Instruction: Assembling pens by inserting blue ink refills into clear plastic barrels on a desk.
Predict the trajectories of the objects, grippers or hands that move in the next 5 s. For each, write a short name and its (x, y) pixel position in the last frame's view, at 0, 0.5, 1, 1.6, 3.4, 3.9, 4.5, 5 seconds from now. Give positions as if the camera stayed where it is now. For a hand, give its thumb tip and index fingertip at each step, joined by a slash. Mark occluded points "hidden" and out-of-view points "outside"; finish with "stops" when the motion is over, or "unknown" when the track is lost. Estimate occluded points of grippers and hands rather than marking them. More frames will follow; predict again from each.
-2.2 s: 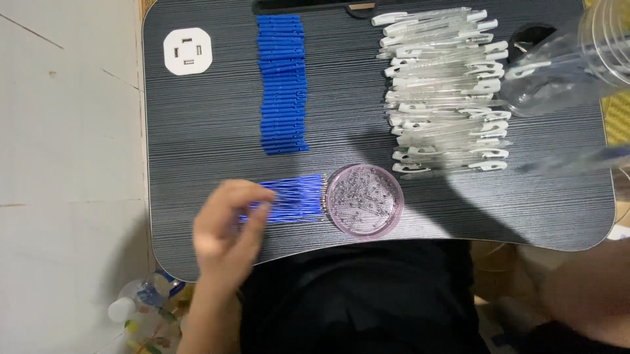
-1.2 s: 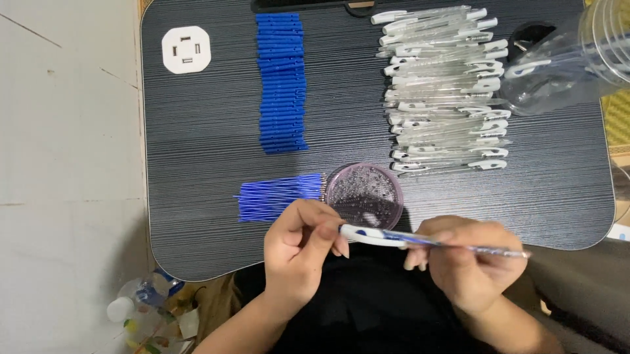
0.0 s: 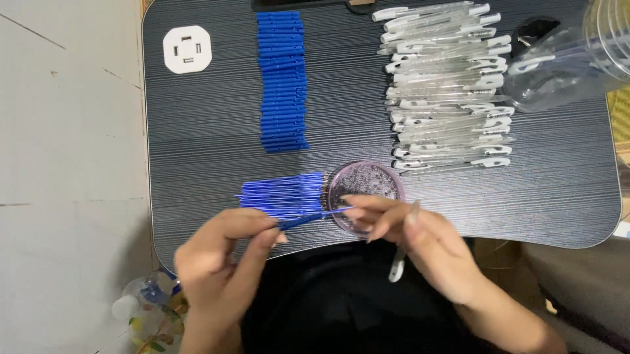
clear pen barrel with white clip: (404, 248) (359, 258) (333, 247) (458, 73) hidden hidden hidden hidden
blue pen plunger: (298, 221) (276, 99) (285, 71) (283, 72) hidden hidden hidden hidden
blue ink refill: (337, 210) (279, 204) (270, 201) hidden hidden hidden hidden hidden
clear pen barrel with white clip: hidden hidden hidden hidden hidden (385, 245) (409, 202) (408, 199)
blue pen plunger: hidden hidden hidden hidden hidden hidden (282, 177) (281, 80)
left hand: (275, 227)/(268, 224) (256, 107)/(250, 102) (269, 72)/(266, 69) (265, 73)/(261, 70) (205, 128)/(226, 120) (370, 230)/(377, 225) (277, 179)/(279, 170) (264, 80)/(261, 79)
right hand: (411, 221)/(371, 241) (339, 224)/(321, 243) (304, 206)/(296, 233) (435, 61)/(444, 59) unknown

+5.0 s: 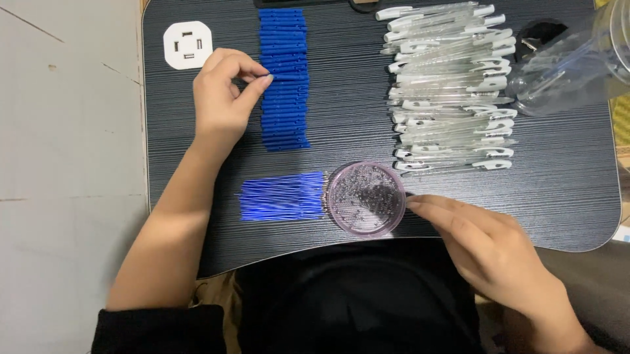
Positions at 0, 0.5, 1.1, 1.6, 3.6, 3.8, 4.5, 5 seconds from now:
clear pen barrel with white clip: (411, 200) (418, 219) (478, 205) (491, 185) hidden hidden hidden hidden
blue ink refill: hidden hidden (364, 220) (303, 196) hidden hidden hidden hidden
clear pen barrel with white clip: hidden hidden hidden hidden (595, 147) (506, 198) (411, 264) (495, 195)
blue pen plunger: hidden hidden hidden hidden (541, 149) (389, 228) (319, 228) (280, 171)
blue ink refill: hidden hidden hidden hidden hidden (511, 197) (416, 266) (347, 145)
left hand: (268, 76)/(265, 76) (263, 79)/(259, 67) (358, 228)/(361, 221) (270, 203)/(271, 198) (228, 187)/(235, 174) (297, 222)/(304, 215) (311, 216)/(307, 231) (259, 180)/(253, 171)
right hand: (436, 226)/(417, 206) (428, 229)/(421, 210) (426, 209)/(402, 206) (478, 205)/(417, 171) (578, 193)/(583, 189) (515, 193)/(515, 190) (445, 281)/(434, 275) (525, 183)/(517, 200)

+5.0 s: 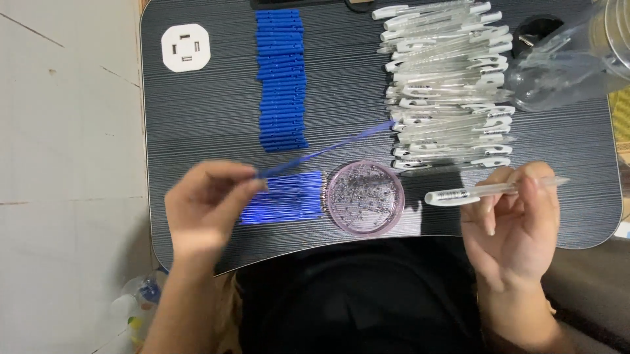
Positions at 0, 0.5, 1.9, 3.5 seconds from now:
clear pen barrel with white clip: (494, 190) (467, 205) (338, 202) (450, 99)
blue pen plunger: (279, 169) (264, 106) (289, 91) hidden
blue ink refill: (345, 143) (319, 93) hidden hidden
left hand: (257, 179)/(252, 169) (240, 113)/(237, 109) (273, 88)/(269, 87) (292, 219)/(273, 206)
right hand: (524, 178)/(516, 195) (482, 200)/(482, 207) (330, 217)/(328, 167) (447, 113)/(443, 94)

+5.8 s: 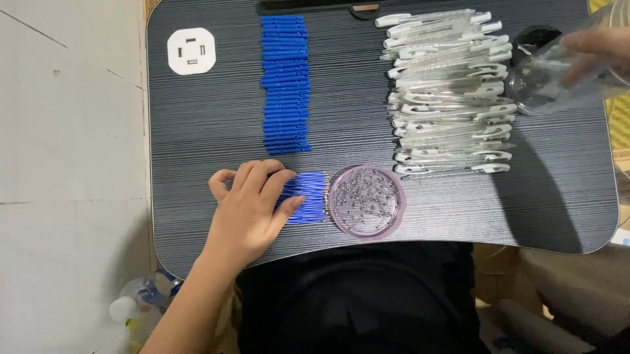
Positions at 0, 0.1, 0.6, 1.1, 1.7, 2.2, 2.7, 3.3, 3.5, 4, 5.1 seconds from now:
clear pen barrel with white clip: hidden hidden hidden (560, 297) (386, 245) (437, 216) (416, 224) (400, 227) (409, 228) (416, 204) hidden
blue pen plunger: hidden hidden hidden (599, 333) (370, 214) (260, 157) (292, 85) hidden hidden hidden hidden
blue ink refill: hidden hidden hidden hidden hidden (428, 210) (406, 219) (368, 224) (359, 227) (287, 195) hidden
left hand: (302, 203)/(294, 179) (300, 203)/(293, 179) (293, 201)/(290, 177) (326, 237)/(334, 209) (374, 245)/(361, 254) (233, 164)/(228, 164) (273, 85)/(271, 85) (375, 231)/(361, 215) (354, 231)/(344, 228) (255, 193)/(252, 193) (255, 190)/(258, 189)
right hand: (557, 34)/(542, 67) (556, 29)/(541, 45) unknown

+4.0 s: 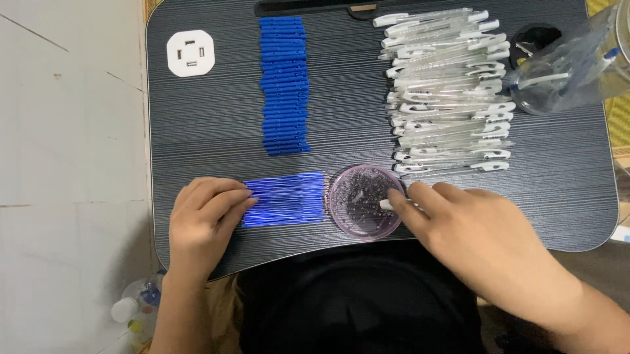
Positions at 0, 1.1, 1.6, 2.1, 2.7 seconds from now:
left hand: (252, 197)/(249, 197) (252, 194)/(255, 193) (251, 193)/(253, 192) (272, 204)/(274, 199) (339, 252)/(332, 249)

